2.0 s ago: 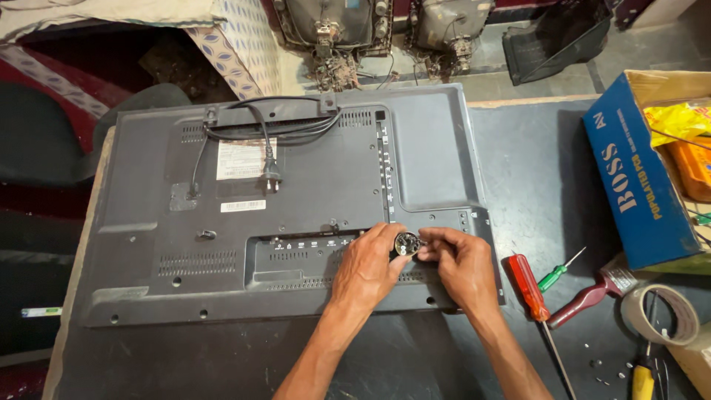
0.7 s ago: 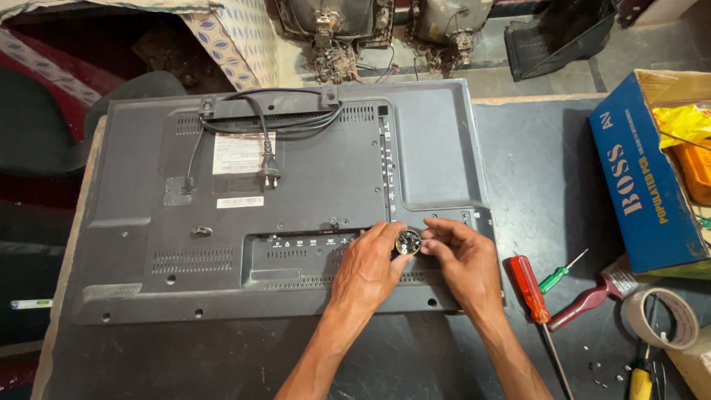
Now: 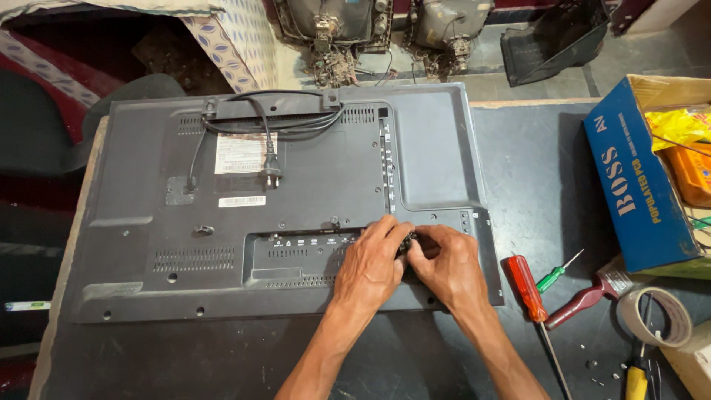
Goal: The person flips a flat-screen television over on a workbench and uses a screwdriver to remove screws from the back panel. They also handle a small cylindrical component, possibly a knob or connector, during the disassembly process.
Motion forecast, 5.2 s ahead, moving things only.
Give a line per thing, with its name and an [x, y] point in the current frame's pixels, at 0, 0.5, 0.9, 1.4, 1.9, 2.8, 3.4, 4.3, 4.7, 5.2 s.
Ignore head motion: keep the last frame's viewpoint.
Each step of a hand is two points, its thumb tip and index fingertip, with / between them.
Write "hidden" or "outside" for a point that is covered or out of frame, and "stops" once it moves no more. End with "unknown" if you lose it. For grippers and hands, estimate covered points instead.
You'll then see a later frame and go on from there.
magnet with a clump of screws: [408, 241] [416, 238] [411, 241] [413, 236] [422, 235] [428, 232] [443, 230] hidden hidden [403, 230]
left hand: [399, 258]/[409, 228] [396, 259]/[412, 229] [398, 259]/[410, 226] [409, 254]/[408, 223] [411, 251]/[405, 219] [410, 248]/[407, 217] [413, 252]/[405, 222] [410, 260]/[396, 223] [379, 246]/[388, 219] [391, 245]/[394, 211]
right hand: [413, 242]/[416, 227] [410, 243]/[415, 225] [412, 241]/[411, 221] [423, 236]/[413, 224] [429, 235]/[414, 225] [436, 231]/[424, 221] [448, 227]/[435, 217] [426, 237]/[427, 226] [412, 235]/[411, 225] [412, 242]/[414, 205]

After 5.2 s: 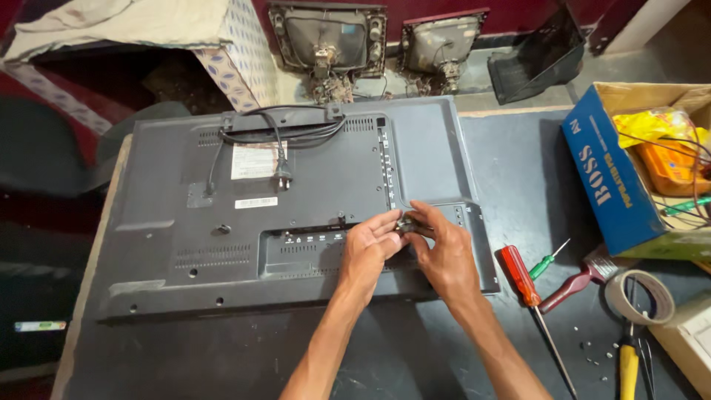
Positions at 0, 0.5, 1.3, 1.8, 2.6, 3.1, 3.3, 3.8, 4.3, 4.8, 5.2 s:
magnet with a clump of screws: [404, 226] [395, 233] [400, 229] [389, 226] [384, 230] [385, 229] [384, 227] [376, 223] [372, 224] [388, 242] [392, 240]
left hand: [394, 240]/[395, 211] [400, 243]/[398, 222] [397, 240]/[394, 216] [396, 238]/[390, 213] [392, 240]/[390, 217] [387, 239]/[386, 217] [385, 236]/[385, 215] [373, 229]/[373, 210] [368, 232]/[373, 211] [385, 243]/[398, 226] [390, 246]/[401, 230]
right hand: [413, 235]/[413, 201] [403, 242]/[406, 221] [421, 232]/[419, 218] [398, 234]/[404, 211] [399, 232]/[396, 222] [415, 219]/[414, 211] [415, 219]/[413, 209] [415, 218]/[413, 207] [405, 232]/[400, 224] [401, 240]/[392, 227] [400, 240]/[401, 228]

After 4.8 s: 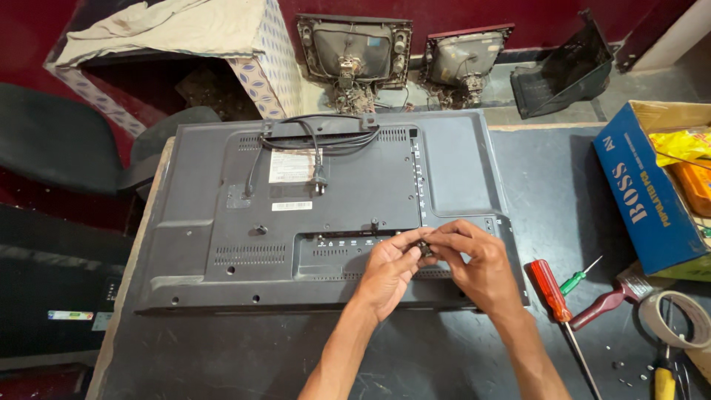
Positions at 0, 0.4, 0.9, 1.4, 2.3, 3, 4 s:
left hand: [420, 249]/[432, 232] [425, 251]/[436, 237] [418, 244]/[434, 234] [423, 250]/[433, 235] [434, 259]/[426, 223] stops
right hand: [438, 246]/[430, 233] [436, 247]/[439, 234] [436, 250]/[435, 235] [459, 234]/[456, 228] [444, 247]/[440, 241] stops

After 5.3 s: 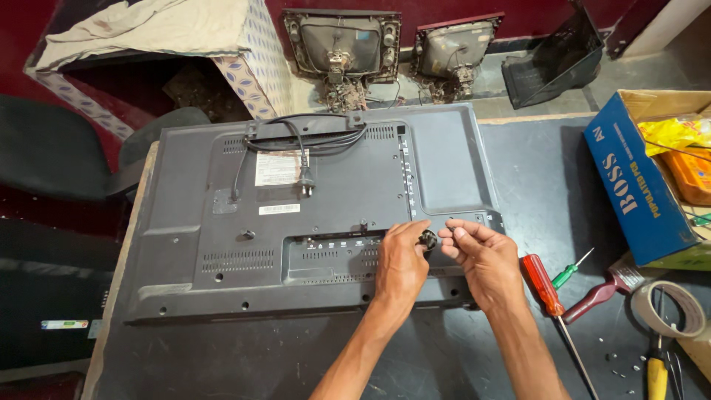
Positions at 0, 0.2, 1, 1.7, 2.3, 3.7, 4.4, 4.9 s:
small green screwdriver: [567, 273] [567, 273] [567, 273] [588, 246] [390, 239] [356, 229] [375, 220] [391, 226]
left hand: [419, 245]/[427, 219] [411, 240]/[422, 217] [354, 244]/[358, 239] [326, 252]/[332, 248] [348, 242]/[356, 242] [349, 236]/[362, 238] [322, 227]/[357, 225] [336, 237]/[347, 240]
right hand: [459, 230]/[450, 224] [456, 230]/[447, 223] [570, 260]/[563, 247] [599, 252]/[602, 246] [423, 247]/[445, 235] [390, 243]/[408, 232] [406, 231]/[427, 222] [423, 235]/[434, 214]

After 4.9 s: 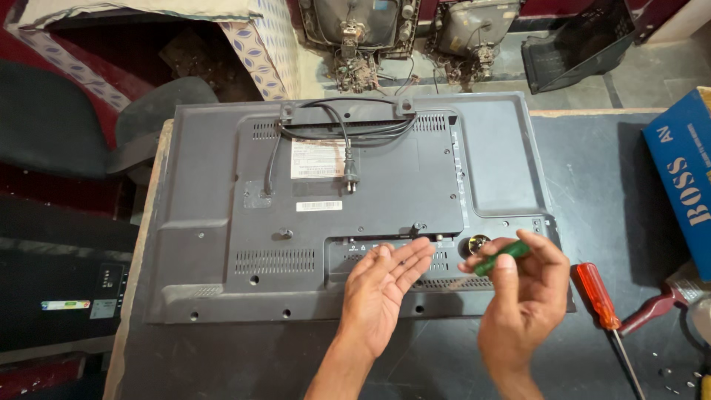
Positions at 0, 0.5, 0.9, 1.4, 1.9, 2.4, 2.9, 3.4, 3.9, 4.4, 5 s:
small green screwdriver: [495, 261] [460, 290] [457, 289] [458, 250] [451, 236] [458, 237] [456, 233] [435, 285] [451, 259] [443, 247] [466, 213]
left hand: [385, 247]/[398, 250] [423, 257]/[432, 275] [430, 253]/[427, 289] [404, 241]/[411, 215] [400, 240]/[414, 216] [364, 214]/[389, 205] [365, 219]/[404, 205] [384, 228]/[410, 206] [404, 234]/[398, 207] [406, 237]/[402, 213] [416, 238]/[419, 220]
right hand: [504, 258]/[521, 235] [436, 277]/[438, 261] [436, 275]/[440, 263] [439, 238]/[440, 232] [432, 228]/[434, 223] [438, 227]/[443, 221] [440, 220]/[442, 211] [414, 275]/[410, 257] [432, 243]/[435, 238] [429, 232]/[427, 225] [461, 212]/[468, 197]

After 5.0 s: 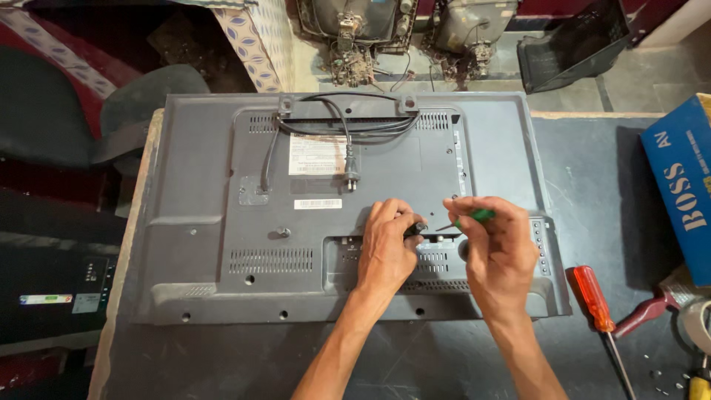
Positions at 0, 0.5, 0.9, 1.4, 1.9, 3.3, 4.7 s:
small green screwdriver: [473, 218] [451, 210] [448, 211] [444, 213] [445, 215] [445, 222] [570, 333]
left hand: [418, 241]/[422, 223] [419, 238]/[425, 220] [420, 238]/[426, 220] [418, 240]/[423, 215] [417, 239]/[425, 216] [416, 242]/[422, 218] [431, 208]/[431, 205]
right hand: [467, 217]/[476, 202] [446, 210]/[452, 194] [445, 210]/[446, 195] [443, 217]/[445, 178] [440, 215]/[440, 187] [445, 221]/[446, 187] [604, 304]/[599, 287]

